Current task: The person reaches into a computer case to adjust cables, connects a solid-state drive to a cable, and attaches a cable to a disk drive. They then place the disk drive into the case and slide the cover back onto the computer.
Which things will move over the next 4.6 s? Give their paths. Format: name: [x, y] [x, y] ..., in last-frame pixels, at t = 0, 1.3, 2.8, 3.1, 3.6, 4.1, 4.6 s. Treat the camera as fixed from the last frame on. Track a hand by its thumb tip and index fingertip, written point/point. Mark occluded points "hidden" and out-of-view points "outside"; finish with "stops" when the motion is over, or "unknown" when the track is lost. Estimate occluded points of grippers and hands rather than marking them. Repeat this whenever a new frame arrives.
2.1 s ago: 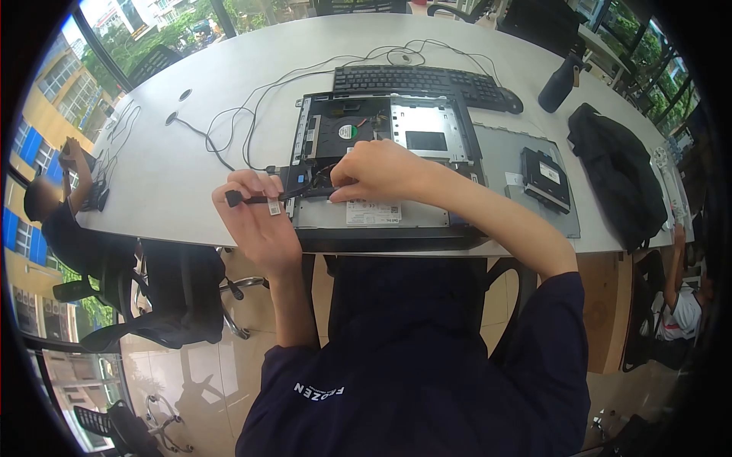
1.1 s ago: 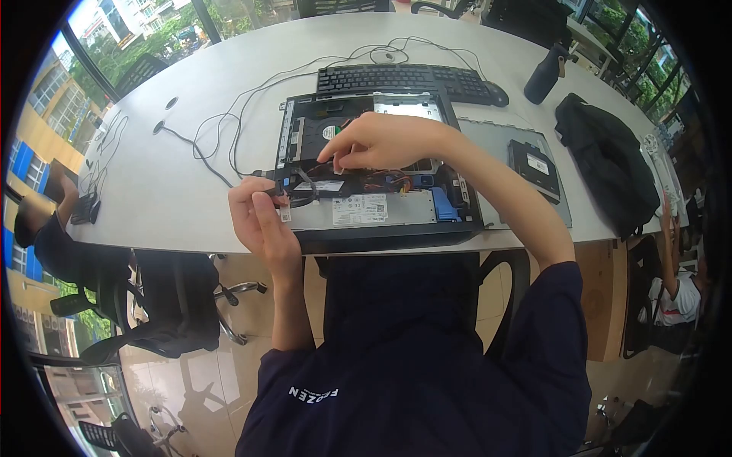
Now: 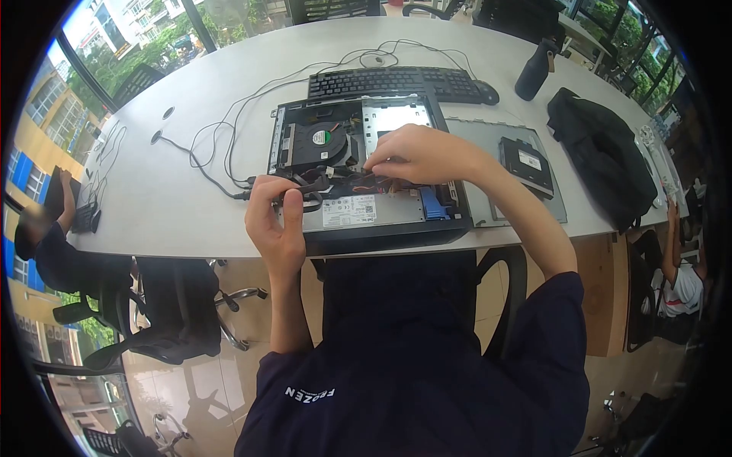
silver disk drive in black caddy: [526, 169] [514, 163] [494, 145] [458, 188] [461, 204] [459, 213] [459, 214]
black drive cable with wide connector: [304, 201] [307, 208] [388, 180] [381, 195] [386, 212] [399, 221] [381, 207]
left hand: [293, 188]/[295, 188] [297, 197]/[298, 201] [378, 187]/[399, 178] [391, 203]/[400, 186] [402, 218]/[406, 214] [403, 218]/[399, 221] [402, 207]/[391, 208]
right hand: [379, 175]/[373, 171] [508, 183]/[521, 151] [523, 153]/[505, 131] [492, 188]/[474, 152] [492, 205]/[485, 168] [491, 211]/[478, 180] [493, 214]/[481, 182]

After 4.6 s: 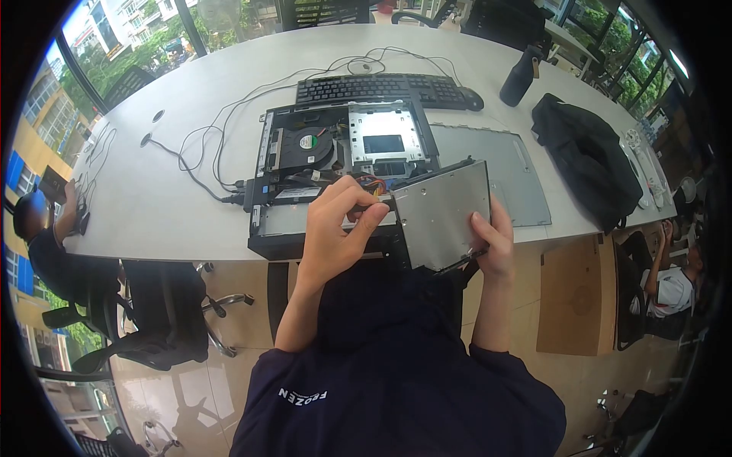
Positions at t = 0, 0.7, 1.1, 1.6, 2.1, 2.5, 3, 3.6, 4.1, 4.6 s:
black drive cable with wide connector: [366, 208] [363, 211] [361, 208] [354, 207] [368, 204] [369, 213] [364, 207] [357, 205] [355, 218] [354, 223]
left hand: [386, 208]/[375, 209] [386, 209]/[375, 212] [384, 207]/[375, 208] [377, 197]/[370, 203] [381, 206]/[384, 190] [386, 209]/[381, 205] [375, 202]/[367, 213] [375, 200]/[371, 205] [376, 222]/[375, 212] [375, 230]/[375, 216]
right hand: [476, 214]/[464, 185] [475, 229]/[471, 201] [470, 226]/[466, 196] [478, 224]/[472, 192] [478, 215]/[472, 186] [480, 219]/[472, 190] [469, 224]/[467, 195] [469, 225]/[468, 198] [473, 220]/[464, 187] [473, 220]/[460, 186]

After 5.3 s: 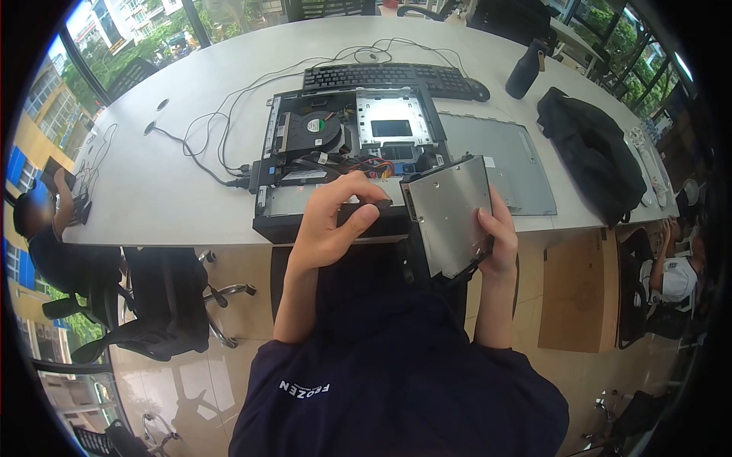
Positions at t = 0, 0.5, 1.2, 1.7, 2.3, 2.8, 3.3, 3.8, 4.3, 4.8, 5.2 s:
black drive cable with wide connector: [361, 205] [364, 208] [359, 210] [360, 208] [358, 212] [357, 214] [357, 216] [357, 217] [357, 218] [354, 220] [363, 210]
left hand: [378, 210]/[380, 201] [383, 215]/[383, 201] [381, 199]/[369, 212] [382, 197]/[366, 214] [381, 197]/[360, 214] [380, 207]/[366, 220] [385, 218]/[368, 225] [380, 206]/[366, 218] stops
right hand: [481, 210]/[468, 176] [480, 208]/[466, 176] [475, 212]/[470, 177] [477, 211]/[474, 174] [472, 211]/[467, 176] [473, 220]/[472, 182] [477, 226]/[477, 186] [473, 213]/[462, 179] [471, 209]/[462, 176] [472, 214]/[464, 179] [467, 223]/[465, 184]

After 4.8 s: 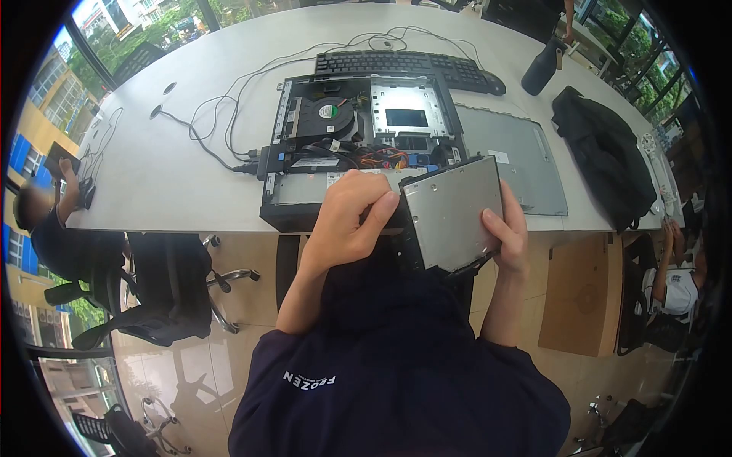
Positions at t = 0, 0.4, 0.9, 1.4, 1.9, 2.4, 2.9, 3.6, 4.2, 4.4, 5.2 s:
silver disk drive in black caddy: [452, 214] [452, 215] [442, 218] [490, 204] [483, 206] [479, 201] [486, 193] [491, 183] [491, 198] [491, 190] [492, 185]
black drive cable with wide connector: [367, 213] [382, 200] [402, 182] [424, 164] stops
black drive cable with small connector: hidden hidden hidden hidden [387, 149] [389, 144] [398, 129] [384, 127] [414, 154] [401, 161] [358, 152]
left hand: [394, 198]/[378, 211] [392, 202]/[374, 211] [389, 193]/[375, 211] [359, 144]/[365, 133] [380, 143]/[373, 143] [387, 134]/[368, 136] [401, 128]/[392, 123] [379, 132]/[377, 123] [407, 180]/[406, 158] [408, 180]/[405, 163] [361, 168]/[355, 159]
right hand: [487, 212]/[480, 175] [482, 220]/[481, 180] [477, 209]/[463, 180] [522, 202]/[518, 170] [516, 206]/[511, 172] [513, 200]/[507, 169] [515, 196]/[511, 166] [511, 190]/[513, 164] [510, 210]/[524, 170] [510, 203]/[522, 165] [510, 193]/[518, 166]

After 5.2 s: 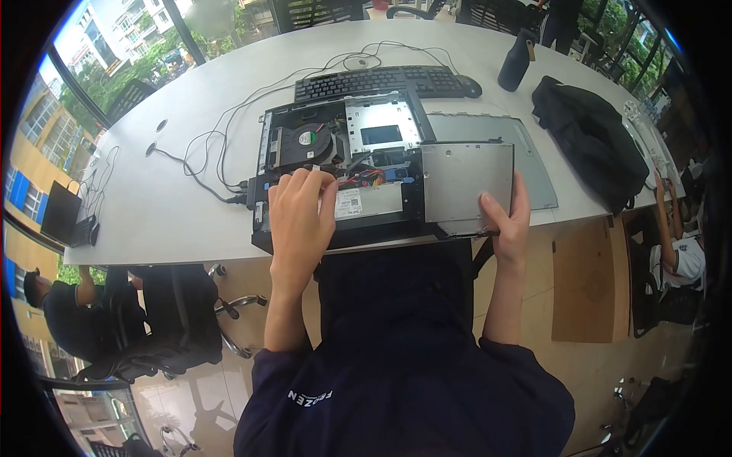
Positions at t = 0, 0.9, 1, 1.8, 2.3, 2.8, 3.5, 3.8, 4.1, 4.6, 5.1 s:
silver disk drive in black caddy: [467, 189] [468, 188] [468, 190] [460, 193] [460, 201] [452, 201] stops
black drive cable with small connector: [333, 175] [383, 183] [388, 184] [392, 184] [391, 188] [385, 186] [380, 188] [381, 188] [382, 190] [386, 185] [392, 192]
left hand: [337, 189]/[331, 182] [394, 191]/[394, 177] [396, 192]/[395, 182] [399, 188]/[402, 178] [395, 194]/[369, 186] [388, 192]/[362, 184] [385, 193]/[359, 189] [385, 194]/[361, 191] [383, 192]/[363, 192] [387, 197]/[375, 192] [386, 199]/[376, 186]
right hand: [485, 193]/[492, 165] [488, 193]/[494, 163] [487, 196]/[493, 164] [481, 199]/[482, 165] [482, 208]/[486, 170] [473, 212]/[478, 175] [466, 213]/[469, 175] [469, 212]/[470, 174] [468, 210]/[471, 173] [473, 209]/[475, 171] [474, 202]/[465, 172]

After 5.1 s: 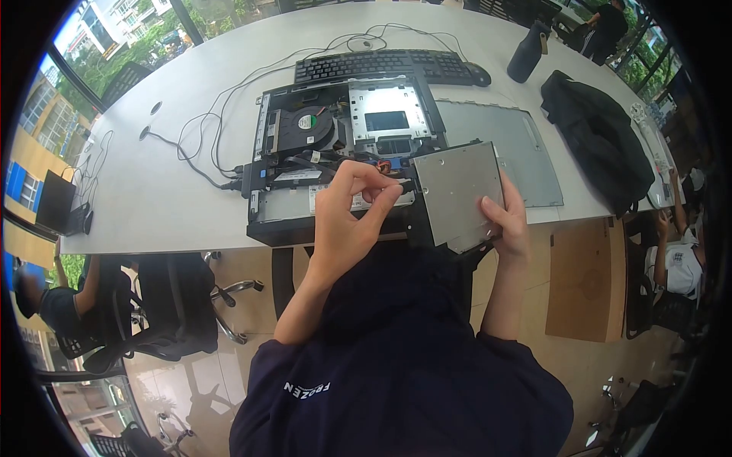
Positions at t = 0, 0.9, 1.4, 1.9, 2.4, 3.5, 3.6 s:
left hand: [392, 192]/[382, 178] [392, 192]/[388, 178] [395, 198]/[394, 185] [395, 195]/[398, 180] stops

